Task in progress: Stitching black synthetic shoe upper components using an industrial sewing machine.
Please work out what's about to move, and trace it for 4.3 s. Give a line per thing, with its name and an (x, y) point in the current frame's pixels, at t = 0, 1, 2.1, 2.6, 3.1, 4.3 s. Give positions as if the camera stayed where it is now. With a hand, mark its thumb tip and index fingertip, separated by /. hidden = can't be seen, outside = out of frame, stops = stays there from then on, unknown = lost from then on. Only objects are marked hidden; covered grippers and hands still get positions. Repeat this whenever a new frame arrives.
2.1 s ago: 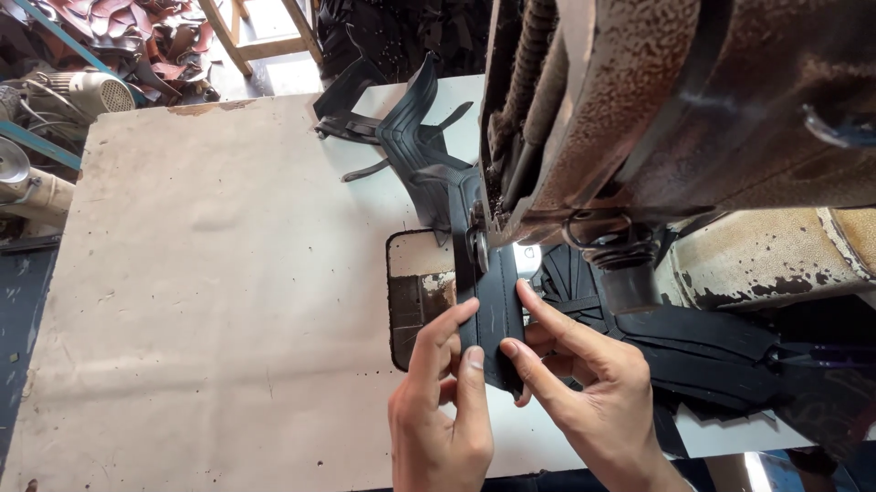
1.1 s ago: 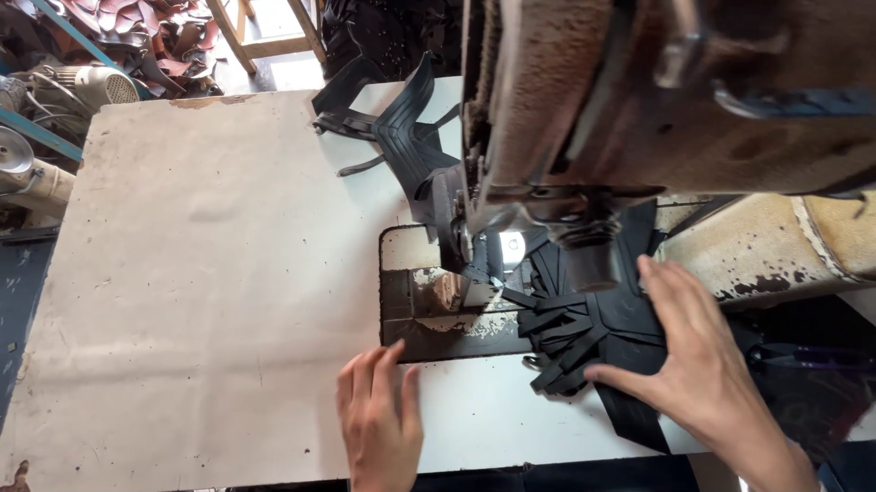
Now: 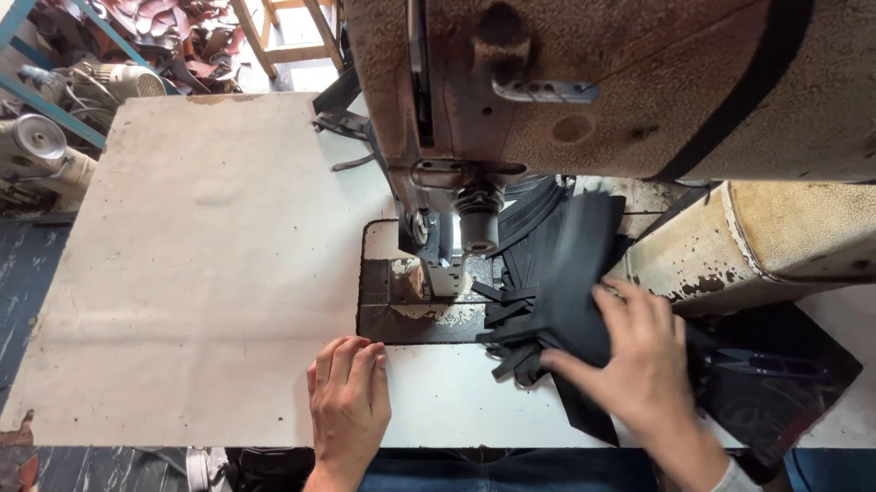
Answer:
black synthetic shoe upper piece: hidden hidden (398, 354) (406, 350) (398, 344) (409, 249)
stack of black shoe upper pieces: (568, 301) (573, 301) (548, 312) stops
left hand: (379, 358)/(377, 347) (384, 359)/(383, 345) (371, 312)/(370, 273) (380, 282)/(381, 248) (382, 281)/(376, 230) (375, 243)/(374, 205)
right hand: (558, 335)/(617, 281) (574, 368)/(611, 268) (412, 438)/(413, 423) (430, 419)/(431, 401) (430, 384)/(427, 363) (440, 261)/(428, 227)

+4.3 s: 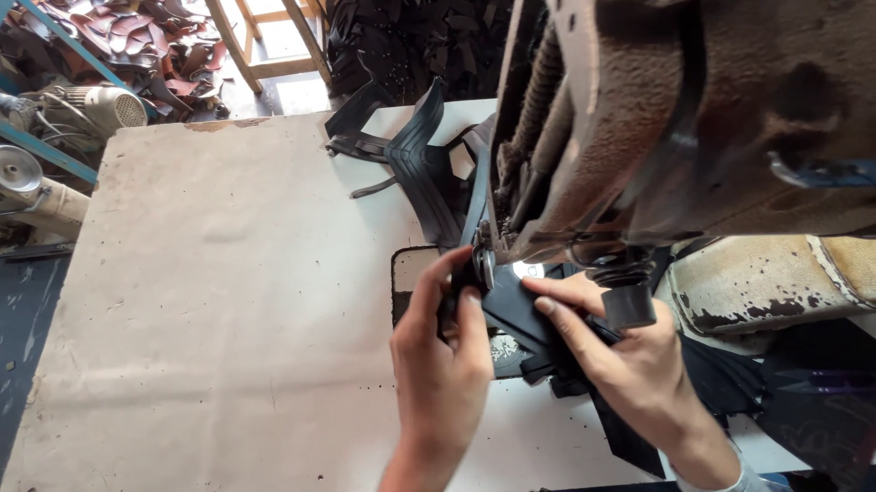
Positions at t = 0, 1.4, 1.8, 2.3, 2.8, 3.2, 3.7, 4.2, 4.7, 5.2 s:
black synthetic shoe upper piece: (509, 301) (466, 221) (486, 218) (480, 315) (486, 373) (485, 350) (472, 286) (470, 265) (476, 286) (481, 317)
left hand: (467, 295)/(463, 252) (473, 275)/(466, 244) (477, 214)/(488, 204) (465, 309)/(475, 278) (481, 421)/(447, 343) (473, 381)/(450, 314) (463, 297)/(456, 239) (467, 270)/(470, 247) (469, 306)/(471, 270) (470, 361)/(455, 308)
right hand: (545, 311)/(530, 275) (526, 316)/(518, 297) (558, 350)/(539, 344) (560, 358)/(543, 348) (512, 316)/(503, 291) (515, 318)/(504, 297) (515, 320)/(506, 299) (551, 305)/(521, 265) (518, 319)/(511, 292) (513, 322)/(504, 298)

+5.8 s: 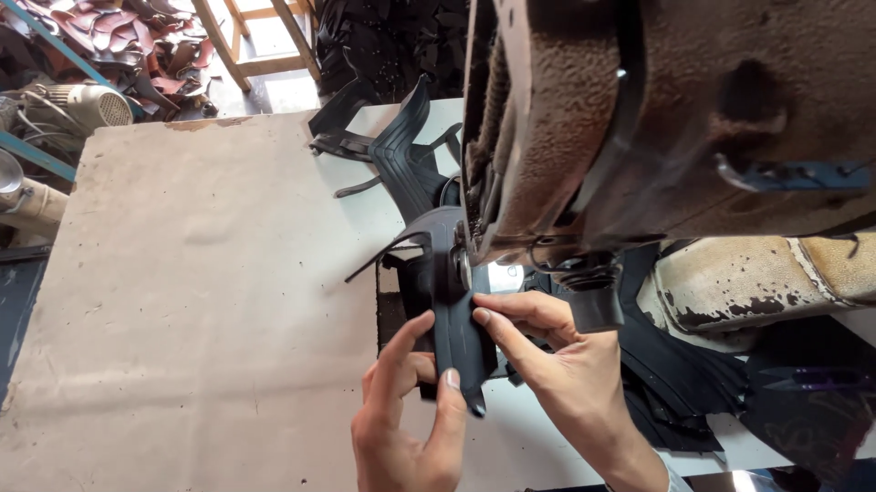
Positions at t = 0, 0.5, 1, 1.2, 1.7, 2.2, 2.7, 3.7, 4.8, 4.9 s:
black synthetic shoe upper piece: (452, 301) (442, 242) (437, 236) (436, 225) (488, 352) (484, 382) (481, 384) (474, 316) (466, 317) (467, 317)
left hand: (447, 384)/(422, 318) (449, 292)/(436, 252) (455, 278)/(460, 249) (443, 279)/(450, 223) (454, 298)/(444, 250) (462, 311)/(448, 252) (464, 343)/(444, 281) (455, 353)/(444, 302) (448, 392)/(439, 328) (449, 396)/(441, 329)
right hand: (490, 320)/(482, 298) (499, 312)/(493, 294) (518, 241)/(488, 213) (487, 250)/(460, 205) (499, 379)/(534, 293) (512, 435)/(511, 410) (516, 439)/(511, 411) (523, 333)/(509, 303) (487, 362)/(502, 296) (486, 362)/(502, 295)

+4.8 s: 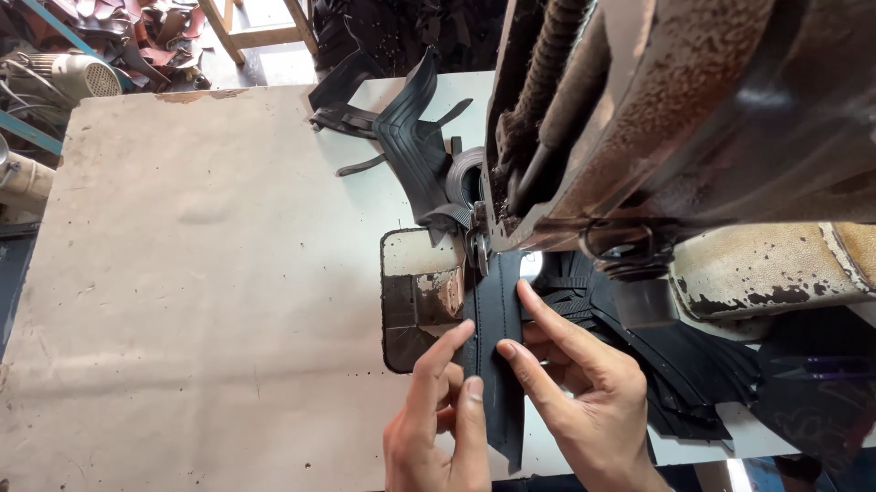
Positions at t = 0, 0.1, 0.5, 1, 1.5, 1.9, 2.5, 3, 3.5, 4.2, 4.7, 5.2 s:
black synthetic shoe upper piece: (493, 307) (494, 307) (490, 278) (464, 197) (457, 195) stops
black synthetic shoe upper piece: hidden hidden hidden (677, 346) (489, 387) (490, 387) (490, 391) (492, 386) (485, 316) (478, 307) (471, 280) (455, 218)
left hand: (469, 386)/(459, 318) (469, 391)/(461, 319) (468, 342)/(466, 287) (470, 253)/(474, 223) (509, 378)/(510, 348) (486, 331)/(482, 294) (477, 321)/(462, 268) (472, 352)/(456, 293) (466, 345)/(448, 283) (463, 329)/(438, 271) (458, 354)/(448, 296) (465, 271)/(451, 229)
right hand: (511, 355)/(528, 284) (510, 355)/(528, 283) (564, 337)/(576, 285) (630, 326)/(661, 289) outside/(518, 467) (499, 467)/(505, 443) (519, 443)/(521, 418) (536, 421)/(531, 395) (541, 336)/(529, 308) (506, 334)/(509, 291) (513, 304)/(506, 282) (523, 309)/(514, 279)

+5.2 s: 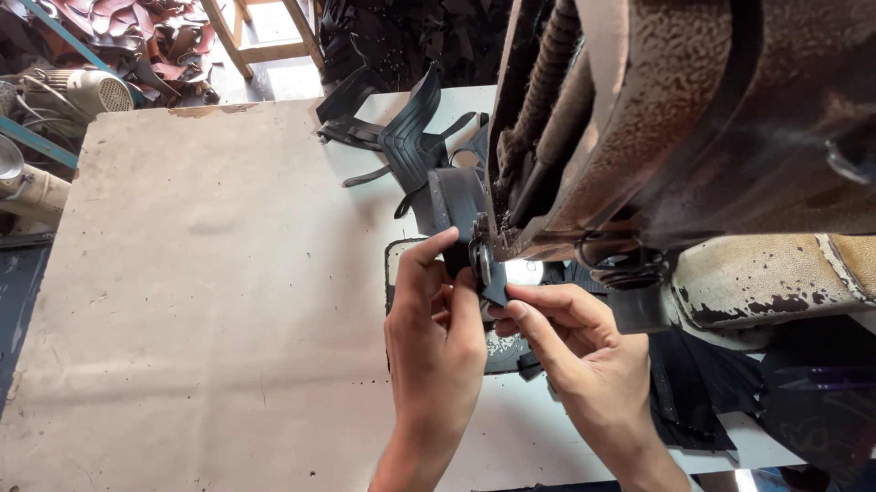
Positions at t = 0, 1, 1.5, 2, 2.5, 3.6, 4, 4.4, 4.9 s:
black synthetic shoe upper piece: (460, 225) (477, 335) (487, 375) (478, 322) (472, 255) (473, 329) (473, 312) (472, 262) (437, 221)
left hand: (469, 276)/(455, 235) (460, 350)/(441, 281) (478, 431)/(439, 350) (467, 340)/(449, 271) (466, 270)/(457, 210) (462, 365)/(449, 318) (470, 416)/(440, 342) (465, 338)/(450, 276) (479, 281)/(467, 247)
right hand: (525, 314)/(516, 285) (533, 329)/(516, 301) (507, 311)/(496, 287) (512, 312)/(503, 287) (526, 324)/(511, 295) (504, 323)/(496, 295) (505, 314)/(497, 290) (510, 312)/(501, 289) (554, 295)/(548, 275)

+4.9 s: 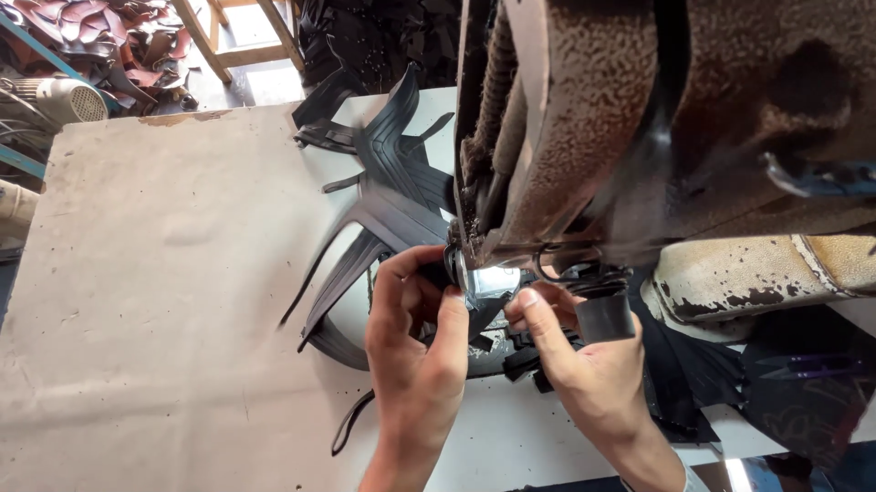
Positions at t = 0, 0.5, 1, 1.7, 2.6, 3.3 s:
black synthetic shoe upper piece: (342, 307) (342, 307) (306, 211) (397, 189) stops
black synthetic shoe upper piece: (411, 232) (425, 254) (516, 334) (482, 377) (486, 364) (489, 299)
left hand: (455, 291)/(442, 257) (443, 278)/(458, 236) (436, 253)/(454, 196) (457, 327)/(444, 271) (462, 369)/(450, 308) (455, 307)/(453, 268)
right hand: (531, 301)/(525, 281) (528, 255)/(509, 233) (532, 365)/(545, 328) (505, 452)/(508, 422) (531, 404)/(524, 367) (533, 312)/(518, 274)

